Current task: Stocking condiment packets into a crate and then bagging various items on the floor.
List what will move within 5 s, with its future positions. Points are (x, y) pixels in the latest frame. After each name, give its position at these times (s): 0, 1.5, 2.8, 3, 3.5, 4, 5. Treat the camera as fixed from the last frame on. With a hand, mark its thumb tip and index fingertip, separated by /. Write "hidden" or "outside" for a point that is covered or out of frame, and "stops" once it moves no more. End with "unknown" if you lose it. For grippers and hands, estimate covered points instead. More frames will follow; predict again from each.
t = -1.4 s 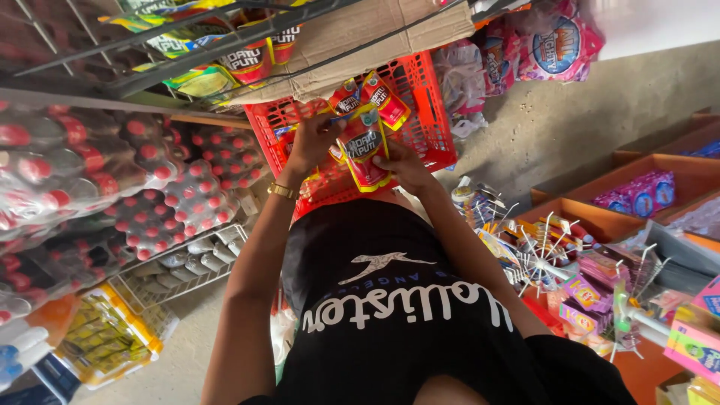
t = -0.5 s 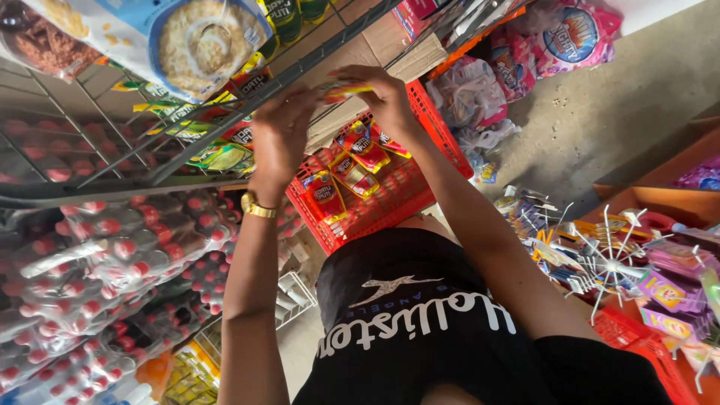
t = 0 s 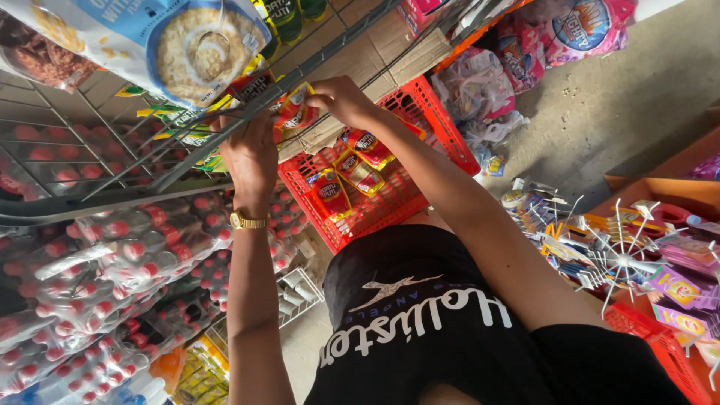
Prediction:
red Datu Puti pouch: (328, 192) (328, 192) (328, 192) (328, 192) (328, 192) (330, 149) (371, 160)
left hand: (271, 119)/(268, 107) (267, 125)/(260, 115) (304, 159)/(302, 155) (332, 184)/(332, 182) (350, 212)/(346, 206) (350, 214)/(350, 202) (340, 158)/(352, 153)
right hand: (306, 101)/(307, 99) (305, 126)/(291, 99) (332, 132)/(325, 113) (354, 175)/(347, 170) (350, 209)/(355, 197) (349, 188)/(354, 187) (383, 201)/(391, 197)

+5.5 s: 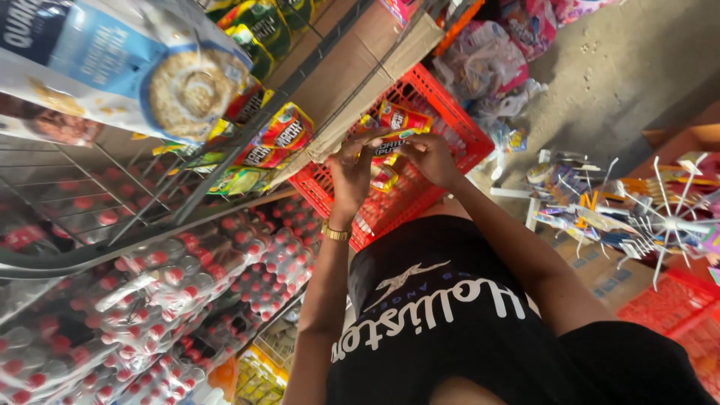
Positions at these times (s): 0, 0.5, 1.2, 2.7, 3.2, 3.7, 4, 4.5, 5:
red Datu Puti pouch: (386, 143) (340, 62) (285, 64) (266, 73) stops
red Datu Puti pouch: (368, 161) (368, 161) (368, 161) (368, 161) (368, 161) (371, 177) (366, 170) (390, 175) (394, 177)
left hand: (374, 145)/(379, 132) (305, 83)/(310, 58) (251, 75)/(250, 58) (375, 161)/(372, 153) (381, 208)/(380, 208) (368, 221)/(369, 218) (364, 198)/(369, 195) (384, 176)/(384, 167) (387, 173)/(390, 161)
right hand: (402, 151)/(404, 148) (353, 54)/(345, 44) (307, 59)/(304, 62) (378, 169)/(372, 164) (396, 183)/(403, 182) (390, 189)/(392, 191) (369, 189)/(372, 185) (398, 212)/(398, 208) (422, 198)/(419, 179)

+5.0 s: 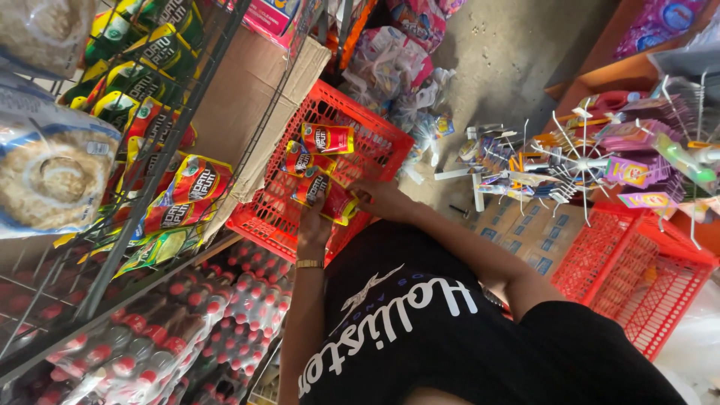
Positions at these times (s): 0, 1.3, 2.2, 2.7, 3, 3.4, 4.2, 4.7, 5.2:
red Datu Puti pouch: (325, 196) (244, 159) (162, 140) (162, 149) (147, 156) (129, 150) stops
red Datu Puti pouch: (307, 163) (307, 163) (307, 163) (307, 163) (307, 163) (305, 168) (299, 178) (313, 214) (310, 199)
left hand: (321, 193)/(321, 181) (249, 162)/(239, 144) (150, 155)/(150, 144) (150, 173)/(145, 170) (157, 173)/(142, 165) (271, 173)/(265, 164) (316, 224)/(321, 222) (300, 217)/(309, 212) (300, 198)/(300, 196)
right hand: (359, 208)/(351, 190) (300, 119)/(295, 113) (201, 109)/(200, 110) (205, 121)/(196, 121) (216, 128)/(202, 119) (286, 162)/(280, 164) (321, 185)/(318, 190) (325, 216)/(327, 223) (335, 208)/(345, 194)

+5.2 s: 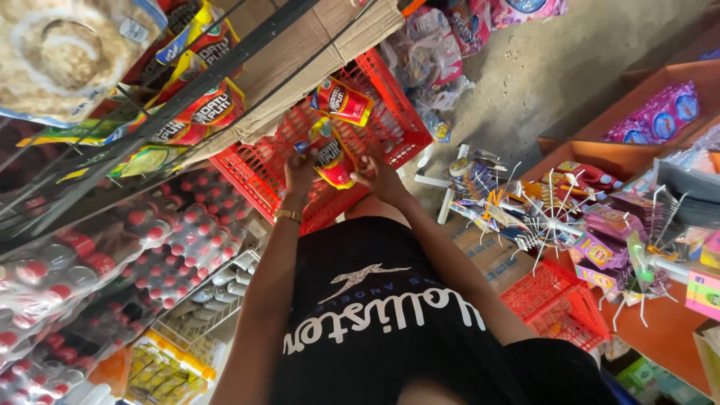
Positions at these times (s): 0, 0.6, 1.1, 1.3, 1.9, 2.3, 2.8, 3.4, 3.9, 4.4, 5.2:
red Datu Puti pouch: (330, 156) (361, 130) (272, 42) (258, 40) stops
red Datu Puti pouch: (342, 101) (342, 101) (342, 101) (342, 101) (342, 101) (342, 101) (347, 99) (341, 135) (365, 148) (381, 46) outside
left hand: (316, 150)/(316, 148) (335, 146)/(347, 126) (246, 59)/(239, 46) (232, 57)/(227, 40) (222, 50)/(212, 36) (233, 49)/(217, 26) (348, 152)/(354, 134) (331, 163)/(332, 157) (332, 137)/(342, 139) (359, 69)/(367, 51) outside
right hand: (352, 176)/(364, 165) (374, 126)/(369, 111) (288, 23)/(280, 10) (273, 27)/(279, 26) (291, 30)/(282, 16) (383, 58)/(379, 55) (369, 111)/(374, 120) (356, 138)/(354, 138) (395, 163)/(388, 158) (401, 92)/(392, 73) outside

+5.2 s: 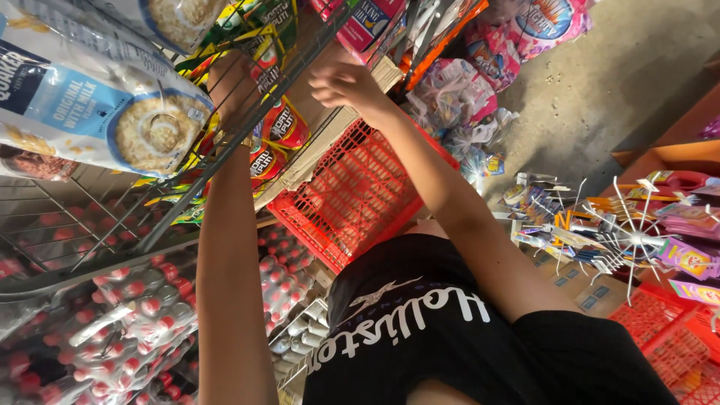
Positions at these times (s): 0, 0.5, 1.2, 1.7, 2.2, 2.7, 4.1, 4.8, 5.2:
red Datu Puti pouch: (266, 65) (280, 98) (299, 88) (299, 88) (299, 88) (299, 88) hidden hidden hidden
red plastic crate: (358, 186) (358, 186) (374, 186) (399, 203) (467, 183) (478, 156) (566, 30) outside outside
left hand: (239, 62)/(241, 52) (256, 87)/(253, 79) (336, 257)/(308, 245) (366, 286)/(355, 267) (415, 268)/(401, 249) (416, 227)/(405, 213) (520, 78)/(519, 90) (602, 68)/(601, 86) (622, 72)/(622, 90)
right hand: (325, 77)/(316, 71) (443, 158)/(436, 156) (411, 217)/(413, 214) (445, 233)/(447, 227) (498, 239)/(487, 234) (489, 216)/(482, 211) outside outside outside

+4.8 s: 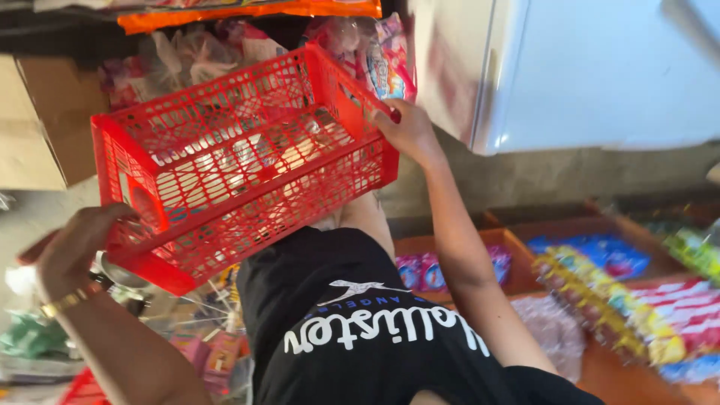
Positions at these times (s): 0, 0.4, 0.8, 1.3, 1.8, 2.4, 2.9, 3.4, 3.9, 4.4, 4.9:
red plastic crate: (248, 169) (273, 190) (302, 207) (337, 190) (335, 188) (331, 194) (330, 200) (338, 200) stops
knotted clear plastic bag of packets: hidden hidden hidden hidden (288, 137) (288, 137) (288, 137) (290, 111) (290, 142) (301, 213) (320, 210)
left hand: (125, 212)/(131, 223) (173, 222)/(181, 233) (246, 262)/(249, 273) (343, 246)/(344, 244) (352, 235)/(354, 235) (359, 224)/(357, 226) (363, 220)/(359, 233) (343, 215)/(339, 216) (318, 192)/(318, 188) (305, 243)/(295, 223) (310, 222)/(305, 211)
right hand: (375, 116)/(380, 112) (403, 142)/(404, 134) (395, 146)/(394, 136) (366, 120)/(361, 108) (365, 128)/(365, 121) (357, 140)/(360, 133) (342, 145)/(344, 138) (298, 108)/(305, 96) (285, 129)/(290, 124) (314, 195)/(308, 200) (323, 209)/(307, 215)

